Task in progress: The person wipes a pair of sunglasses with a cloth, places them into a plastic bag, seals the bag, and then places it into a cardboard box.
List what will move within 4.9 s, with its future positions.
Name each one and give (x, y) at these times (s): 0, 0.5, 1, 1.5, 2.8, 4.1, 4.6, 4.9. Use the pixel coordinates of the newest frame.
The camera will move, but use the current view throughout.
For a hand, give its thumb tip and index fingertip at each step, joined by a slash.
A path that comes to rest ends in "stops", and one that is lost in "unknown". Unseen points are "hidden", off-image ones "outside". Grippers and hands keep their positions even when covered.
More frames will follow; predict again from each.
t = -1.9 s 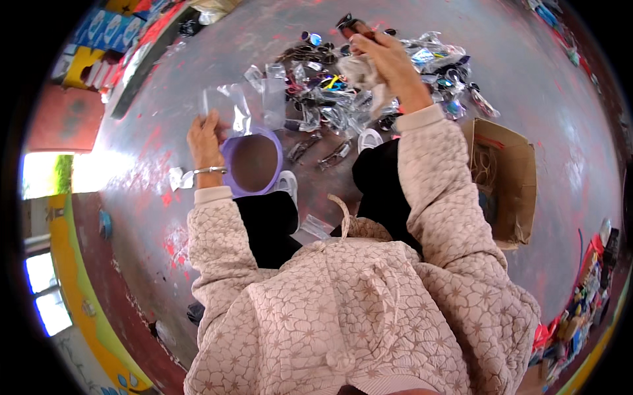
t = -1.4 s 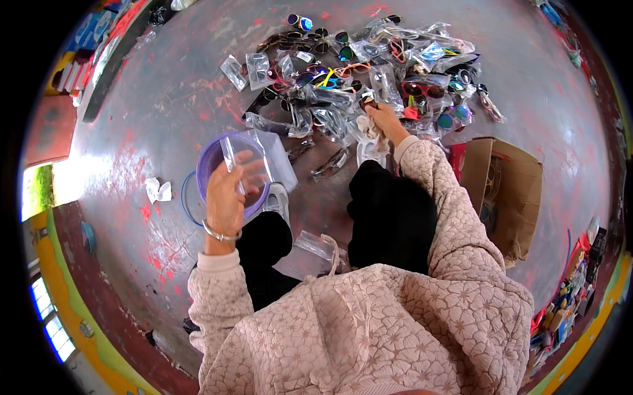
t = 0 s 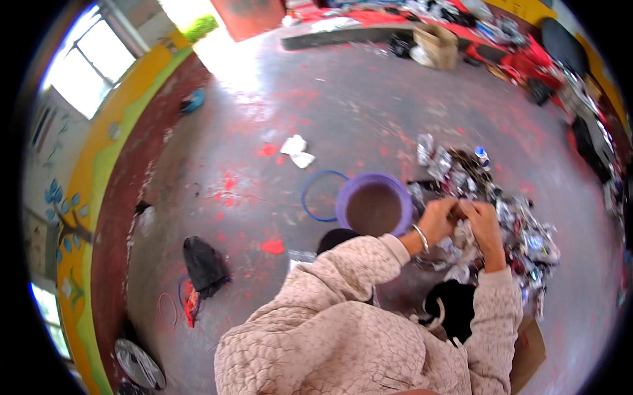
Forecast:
clear plastic zip bag: (447, 237) (448, 241) (459, 209) (456, 214) (461, 198) (451, 200) (438, 195) (439, 196)
beige wiping cloth: (463, 242) (465, 235) (465, 233) (463, 235) (459, 237) (457, 241) (449, 242) (454, 245)

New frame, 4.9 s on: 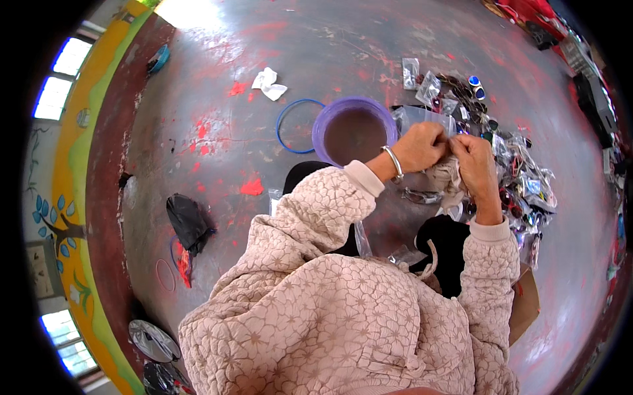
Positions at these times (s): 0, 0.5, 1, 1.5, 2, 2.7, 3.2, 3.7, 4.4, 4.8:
clear plastic zip bag: (427, 120) (443, 122) (444, 120) (443, 110) (446, 118) (458, 103) (431, 117) (424, 115) (406, 125) (412, 129)
beige wiping cloth: (447, 180) (452, 174) (438, 172) (447, 177) (446, 180) (453, 161) (433, 188) (519, 187) hidden hidden
left hand: (445, 146)/(439, 144) (447, 146)/(440, 146) (424, 137)/(417, 138) (439, 135)/(431, 136) (434, 123)/(427, 121) (419, 103)/(422, 115) (447, 125)/(456, 117) (412, 93)/(428, 91) (405, 109)/(414, 107) (412, 113)/(420, 111)
right hand: (453, 140)/(455, 147) (459, 140)/(464, 148) (453, 141)/(462, 151) (452, 135)/(457, 144) (451, 147)/(452, 152) (468, 126)/(461, 128) (433, 138)/(425, 151) (527, 155)/(519, 164) (475, 213)/(485, 203) (470, 208)/(476, 197)

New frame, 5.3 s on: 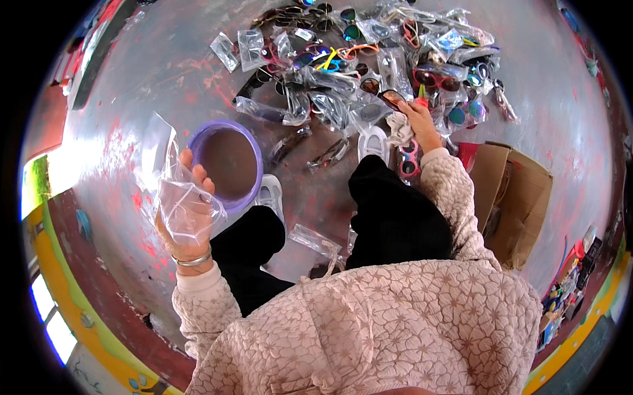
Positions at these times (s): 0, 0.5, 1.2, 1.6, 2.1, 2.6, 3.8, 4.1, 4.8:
clear plastic zip bag: (176, 188) (135, 172) (114, 202) (116, 226) (139, 193) (143, 177) (255, 248) (249, 269) (203, 205)
brown-lensed sunglasses: (382, 93) (329, 45) (220, 199) (198, 197) (174, 183) (195, 182) (265, 228) (256, 251) (225, 199)
beige wiping cloth: (400, 127) (415, 198) (305, 295) (267, 280) (263, 253) (260, 255) (307, 271) (286, 291) (256, 222)
left hand: (156, 197)/(178, 150) (126, 187)/(130, 142) (106, 213)/(109, 175) (123, 258)/(112, 173) (182, 231)/(194, 184) (169, 200)/(204, 158) (211, 224)/(142, 162) (262, 273)/(268, 242) (197, 196)/(199, 181)
right hand: (399, 104)/(394, 106) (452, 119)/(421, 98) (271, 250)/(257, 247) (231, 243)/(225, 236) (228, 224)/(225, 206) (231, 219)/(216, 195) (265, 234)/(253, 237) (228, 264)/(214, 259) (209, 188)/(215, 167)

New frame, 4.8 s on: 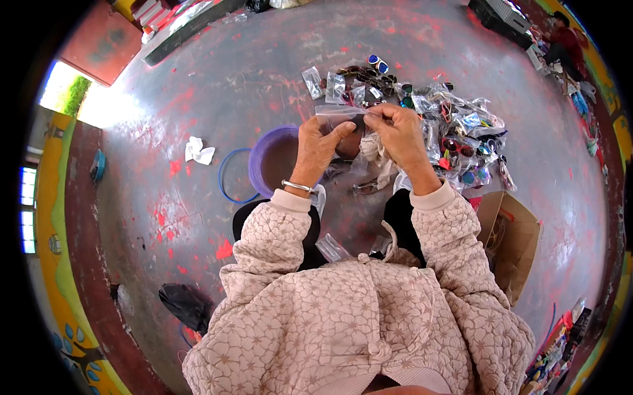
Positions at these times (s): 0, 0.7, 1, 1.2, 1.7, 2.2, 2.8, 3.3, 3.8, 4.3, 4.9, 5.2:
clear plastic zip bag: (344, 131) (364, 134) (360, 128) (360, 128) (358, 146) (355, 140) (354, 125) (356, 149) (350, 134) (349, 145) (352, 146) (354, 148)
brown-lensed sunglasses: (348, 141) (366, 138) (358, 132) (357, 133) (358, 151) (357, 147) (354, 133) (357, 152) (351, 143) (348, 153) (354, 154) (353, 156)
beige wiping cloth: (375, 151) (392, 144) (391, 142) (391, 143) (385, 149) (382, 150) (380, 147) (380, 156) (379, 152) (376, 155) stops
left hand: (347, 123)/(347, 119) (344, 128)/(337, 130) (340, 126)/(333, 128) (343, 124)/(336, 124) (343, 126)/(342, 135) (349, 129)/(348, 129) (339, 133)/(334, 128) (342, 144)/(342, 140) (338, 121)/(342, 124) (340, 120)/(338, 132) (355, 135)/(355, 127) (351, 136)/(351, 134)
right hand: (366, 118)/(367, 114) (385, 115)/(390, 115) (386, 116)/(389, 113) (383, 110)/(386, 105) (377, 123)/(378, 122) (373, 121)/(374, 119) (379, 129)/(379, 122) (374, 132)/(374, 129) (370, 123)/(374, 124) (366, 128)/(369, 124) (368, 125)/(374, 125) (366, 127)/(372, 130)

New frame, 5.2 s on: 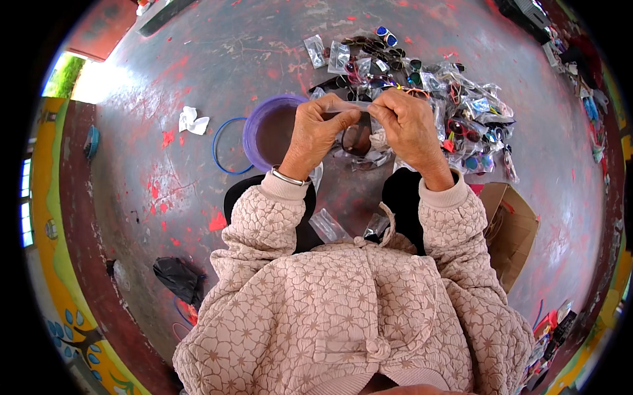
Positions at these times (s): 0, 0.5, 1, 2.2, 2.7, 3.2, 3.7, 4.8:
clear plastic zip bag: (358, 128) (363, 134) (361, 142) (359, 137) (359, 126) (357, 111) (354, 101) (354, 122)
brown-lensed sunglasses: (356, 137) (361, 143) (359, 150) (353, 141) (359, 134) (360, 120) (350, 112) (358, 131)
beige wiping cloth: (380, 141) (385, 145) (381, 160) (384, 147) (398, 140) (395, 138) (387, 139) (386, 140)
left hand: (355, 116)/(356, 113) (356, 116)/(348, 122) (357, 122)/(350, 124) (346, 110)/(343, 118) (333, 97)/(333, 112) (323, 91)/(329, 87) (355, 115)/(357, 91) (349, 114)/(347, 110)
right hand: (373, 108)/(380, 111) (374, 113)/(374, 109) (370, 115)/(372, 116) (375, 112)/(379, 110) (382, 101)/(391, 110) (391, 83)/(388, 98) (384, 98)/(384, 101) (378, 104)/(379, 98)

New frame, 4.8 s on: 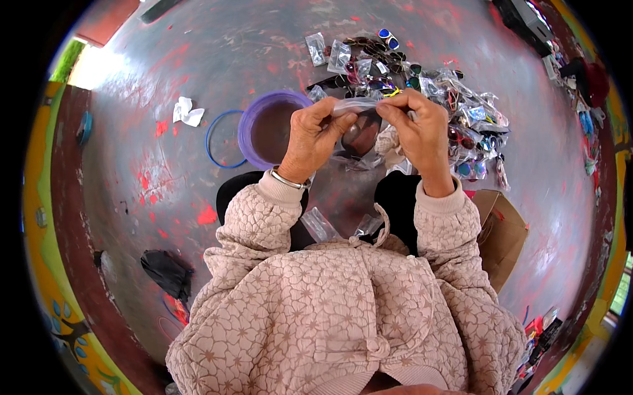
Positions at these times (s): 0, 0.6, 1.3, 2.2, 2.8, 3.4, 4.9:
clear plastic zip bag: (358, 124) (361, 122) (368, 123) (375, 136) (366, 126) (368, 123) (365, 138)
brown-lensed sunglasses: (361, 133) (365, 137) (371, 129) (376, 143) (367, 140) (372, 134) (365, 147)
beige wiping cloth: (389, 144) (393, 150) (396, 142) (409, 154) (403, 158) (400, 148) (383, 156)
left hand: (353, 116)/(351, 112) (353, 118)/(354, 113) (352, 121)/(353, 113) (358, 128)/(354, 128) (339, 101)/(347, 113) (357, 118)/(355, 114) (360, 118)/(354, 124)
right hand: (383, 108)/(385, 102) (380, 119)/(382, 108) (396, 113)/(398, 110) (398, 121)/(401, 119) (391, 112)/(389, 107) (396, 103)/(399, 109) (377, 123)/(384, 117)

